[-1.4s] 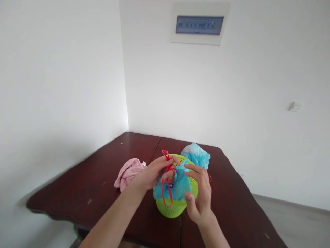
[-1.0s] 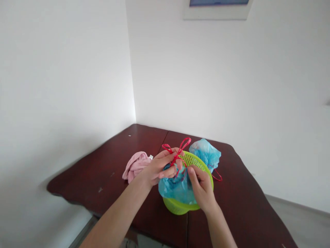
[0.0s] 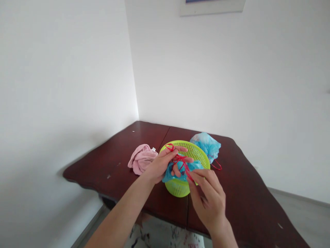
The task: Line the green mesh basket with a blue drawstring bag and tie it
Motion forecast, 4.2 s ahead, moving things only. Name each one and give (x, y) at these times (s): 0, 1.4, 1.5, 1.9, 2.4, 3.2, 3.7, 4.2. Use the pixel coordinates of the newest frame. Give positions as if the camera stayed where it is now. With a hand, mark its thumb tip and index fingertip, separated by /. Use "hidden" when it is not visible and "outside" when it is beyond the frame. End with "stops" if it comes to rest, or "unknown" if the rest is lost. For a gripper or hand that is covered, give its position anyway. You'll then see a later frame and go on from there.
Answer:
blue drawstring bag: (183, 172) (186, 184) (185, 186) (188, 192) (187, 171) (181, 159) (180, 152) (176, 152)
left hand: (181, 150)/(186, 152) (188, 171)/(181, 181) (188, 171)/(178, 184) (196, 185)/(196, 156) (186, 143)/(180, 155) (189, 135)/(185, 145) (186, 135)/(187, 152) (180, 123)/(189, 133)
right hand: (189, 179)/(184, 175) (198, 173)/(197, 179) (196, 175)/(195, 177) (183, 183)/(185, 187) (212, 150)/(207, 166) (184, 148)/(184, 143) (198, 138)/(197, 139) (183, 152)/(185, 156)

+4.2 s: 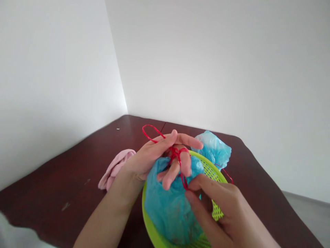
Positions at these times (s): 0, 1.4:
blue drawstring bag: (173, 203) (197, 211)
left hand: (181, 130)/(201, 150) (196, 193)/(224, 147)
right hand: (188, 196)/(193, 207) (250, 144)/(240, 171)

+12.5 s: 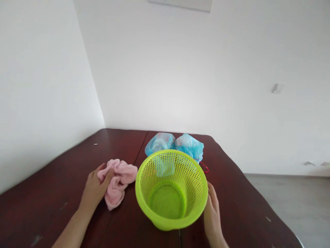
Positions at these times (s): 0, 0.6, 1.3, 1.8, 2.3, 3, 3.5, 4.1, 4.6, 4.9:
blue drawstring bag: (190, 147) (190, 147) (191, 151) (172, 144) (168, 145) (170, 144) (171, 142) (166, 143) (166, 142) (164, 141)
pink towel: hidden (115, 177) (112, 167) stops
right hand: (200, 188)/(199, 176) (193, 164)/(193, 163) (199, 143)/(198, 147) (179, 130)/(176, 133) (181, 129)/(173, 134) (172, 136)/(174, 139) (189, 129)/(190, 133) (169, 140)/(170, 139) (178, 136)/(181, 141) (185, 136)/(184, 133)

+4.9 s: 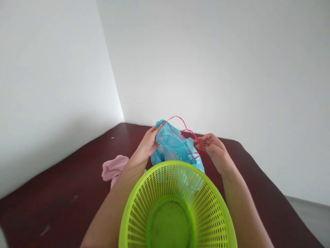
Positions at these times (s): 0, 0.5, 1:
left hand: (165, 124)/(165, 128) (166, 126)/(168, 134) (159, 120)/(165, 127)
right hand: (204, 146)/(203, 141) (206, 137)/(208, 137) (206, 142)/(202, 146)

